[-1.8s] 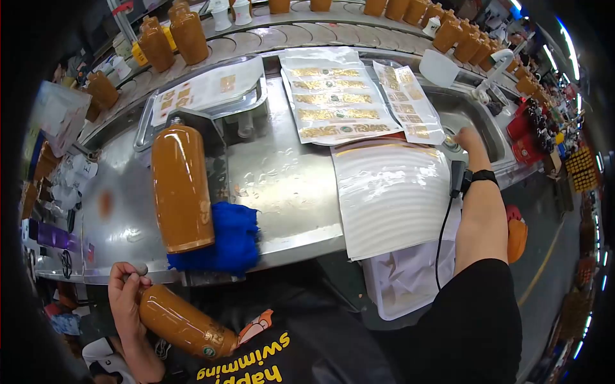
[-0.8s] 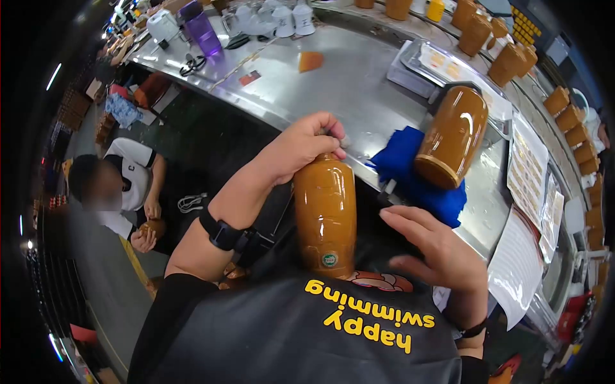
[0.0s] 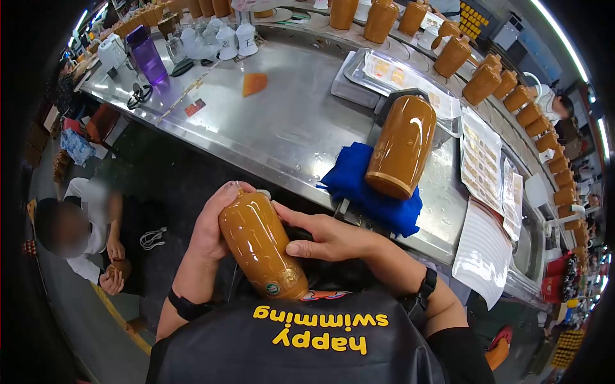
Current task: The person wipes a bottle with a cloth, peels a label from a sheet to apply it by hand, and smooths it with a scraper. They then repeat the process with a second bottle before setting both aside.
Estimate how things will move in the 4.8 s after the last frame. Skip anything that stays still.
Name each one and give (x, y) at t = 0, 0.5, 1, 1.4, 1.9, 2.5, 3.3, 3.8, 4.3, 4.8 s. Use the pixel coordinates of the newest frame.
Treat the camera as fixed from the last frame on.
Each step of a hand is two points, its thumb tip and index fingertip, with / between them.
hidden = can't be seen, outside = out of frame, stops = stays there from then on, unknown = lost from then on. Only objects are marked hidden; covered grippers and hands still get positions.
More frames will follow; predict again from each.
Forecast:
brown glazed ceramic bottle: (261, 245) (281, 92) (292, 92) (286, 89) stops
green scraper card: hidden (436, 193) (455, 171) (450, 181) (465, 196) (494, 181) hidden hidden hidden hidden
left hand: (231, 185)/(252, 190) (269, 35)/(278, 32) (299, 49)/(300, 45) (386, 193)/(388, 118) (386, 195)/(383, 127) (395, 197)/(399, 123) (389, 195)/(399, 121) (384, 191)/(395, 126) (378, 182)/(381, 124) (376, 187)/(374, 135)
right hand: (289, 253)/(276, 204) (429, 224)/(410, 147) (439, 173)/(448, 143) (428, 191)/(447, 151) (469, 183)/(472, 180) (498, 170)/(495, 158) (498, 144)/(487, 133) (523, 195)/(518, 189) (516, 199)/(517, 206) (524, 197)/(528, 202)

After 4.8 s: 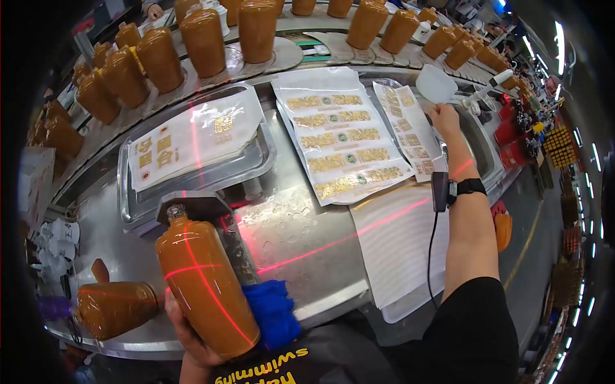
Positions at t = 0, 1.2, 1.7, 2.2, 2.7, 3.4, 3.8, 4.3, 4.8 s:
brown glazed ceramic bottle: (207, 285) (193, 296) (199, 297) (195, 297) (196, 293) (190, 287) (187, 288) (189, 286) (194, 287)
green scraper card: hidden hidden hidden (222, 265) (227, 261) (215, 251) (213, 254) (214, 251) (219, 251)
small gold label: (429, 113) (189, 299) (186, 292) (195, 279) (197, 272) (187, 265) (187, 267) (187, 262) (188, 262)
left hand: (229, 334)/(182, 299) (240, 343)/(170, 290) (194, 292)/(154, 242) (177, 281)/(162, 235) (186, 289)/(163, 234) (174, 290)/(166, 225) (171, 291)/(163, 228) (166, 275)/(162, 224) (168, 281)/(164, 225)
right hand: (427, 108)/(436, 110) (192, 282)/(189, 269) (191, 268)/(182, 258) (194, 276)/(209, 250) (202, 278)/(215, 247) (194, 270)/(205, 239) (191, 272)/(203, 239) (194, 265)/(202, 238) (195, 269)/(206, 234)

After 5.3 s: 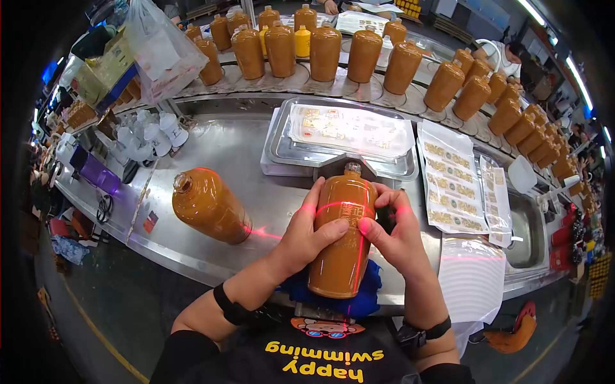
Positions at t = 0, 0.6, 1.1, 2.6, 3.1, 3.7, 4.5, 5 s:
brown glazed ceramic bottle: (342, 234) (337, 233) (335, 231) (334, 243) (326, 264) (148, 371) (202, 348) (218, 344)
green scraper card: (385, 218) (388, 208) (390, 198) (340, 232) (335, 287) (346, 344) (257, 299) (265, 291)
small gold label: (352, 215) (339, 212) (345, 214) (341, 222) hidden hidden hidden hidden
left hand: (346, 221)/(324, 180) (320, 217)/(313, 182) (311, 243)/(295, 182) (356, 172)/(358, 180) (333, 192)/(326, 190) (97, 368)/(95, 348) (197, 347)/(196, 350) (217, 345)/(215, 345)
right hand: (361, 222)/(376, 203) (352, 213)/(352, 207) (372, 189)/(376, 176) (354, 233)/(357, 229) (352, 296)/(352, 293) (356, 355)/(344, 305) (248, 287)/(240, 278) (265, 283)/(249, 274)

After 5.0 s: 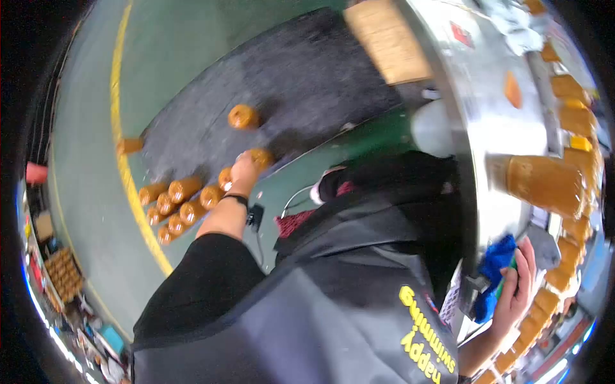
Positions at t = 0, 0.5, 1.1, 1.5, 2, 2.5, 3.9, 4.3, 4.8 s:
brown glazed ceramic bottle: (544, 183) (544, 183) (543, 165) (540, 168) (508, 267) (509, 262) (505, 255) (509, 250) (503, 239)
green scraper card: (507, 274) (534, 293) (528, 298) (524, 296) hidden hidden hidden hidden hidden
gold character label with red logo: hidden hidden hidden hidden (567, 242) (567, 242) (572, 271) (523, 303) (527, 321)
left hand: (256, 160)/(251, 155) (575, 229)/(598, 159) (588, 180)/(579, 156) (572, 191)/(577, 155) (553, 277)/(542, 281) (550, 273)/(542, 270) (549, 260)/(540, 243) (554, 263)/(541, 245) (547, 248)/(534, 240)
right hand: (515, 271)/(516, 252) (531, 286)/(543, 273) (526, 290)/(544, 283) (521, 289)/(540, 282) (494, 320)/(524, 307) (522, 315)/(538, 307) (569, 266)/(572, 264) (520, 299)/(518, 301) (525, 319)/(522, 320)

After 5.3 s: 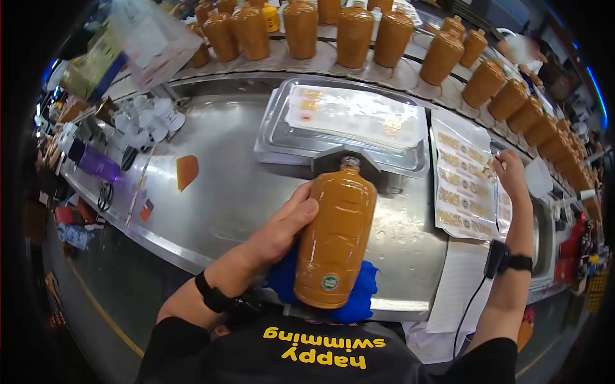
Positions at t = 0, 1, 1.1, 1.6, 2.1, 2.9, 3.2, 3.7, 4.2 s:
brown glazed ceramic bottle: (334, 237) (327, 238) (325, 238) (295, 218) (299, 219) (259, 197) (248, 190) (241, 183) (229, 177)
green scraper card: hidden (423, 243) (406, 217) (339, 174) (341, 182) (299, 161) (284, 158) (284, 141) (266, 166)
gold character label with red logo: (491, 169) (330, 261) (319, 258) (293, 202) (297, 207) (251, 182) (239, 175) (237, 167) (221, 159)
left hand: (315, 198)/(336, 182) (307, 215)/(314, 175) (301, 211)/(310, 175) (297, 227)/(278, 164) (298, 231)/(282, 166) (254, 201)/(253, 151) (244, 194)/(243, 147) (236, 187)/(232, 142) (214, 171)/(223, 137)
right hand: (494, 161)/(499, 160) (372, 248)/(390, 241) (360, 231)/(377, 218) (314, 181)/(331, 174) (316, 186)/(333, 179) (275, 166)/(291, 161) (261, 162)/(277, 157) (265, 143)/(277, 128) (238, 169)/(274, 142)

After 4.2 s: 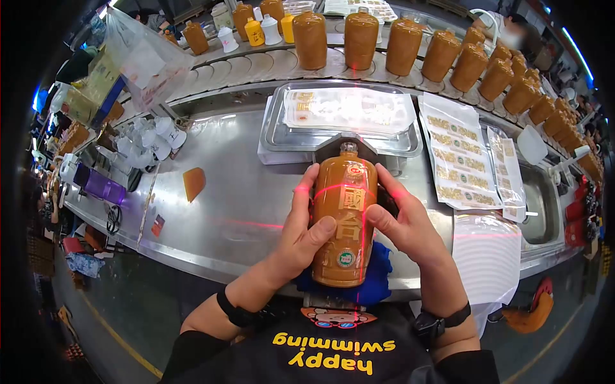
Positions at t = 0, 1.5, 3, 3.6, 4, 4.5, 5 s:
brown glazed ceramic bottle: (343, 219) (335, 214) (324, 212) (323, 210) (323, 205) (322, 204) (317, 199)
green scraper card: (386, 202) (374, 203) (362, 202) (363, 200) (377, 181) (368, 161) (317, 182)
gold character label with red logo: (351, 203) (341, 201) (329, 199) (331, 196) (330, 194) (330, 193) (323, 188)
left hand: (334, 217)/(317, 167) (336, 181)/(324, 153) (317, 150)/(328, 134) (323, 186)/(333, 156) (326, 217)/(338, 187) (326, 213)/(337, 187) (288, 192)/(297, 166)
right hand: (366, 212)/(378, 170) (350, 209)/(370, 169) (337, 208)/(359, 169) (336, 206)/(358, 168) (356, 190)/(372, 154) (354, 164)/(360, 138) (339, 194)/(327, 184)

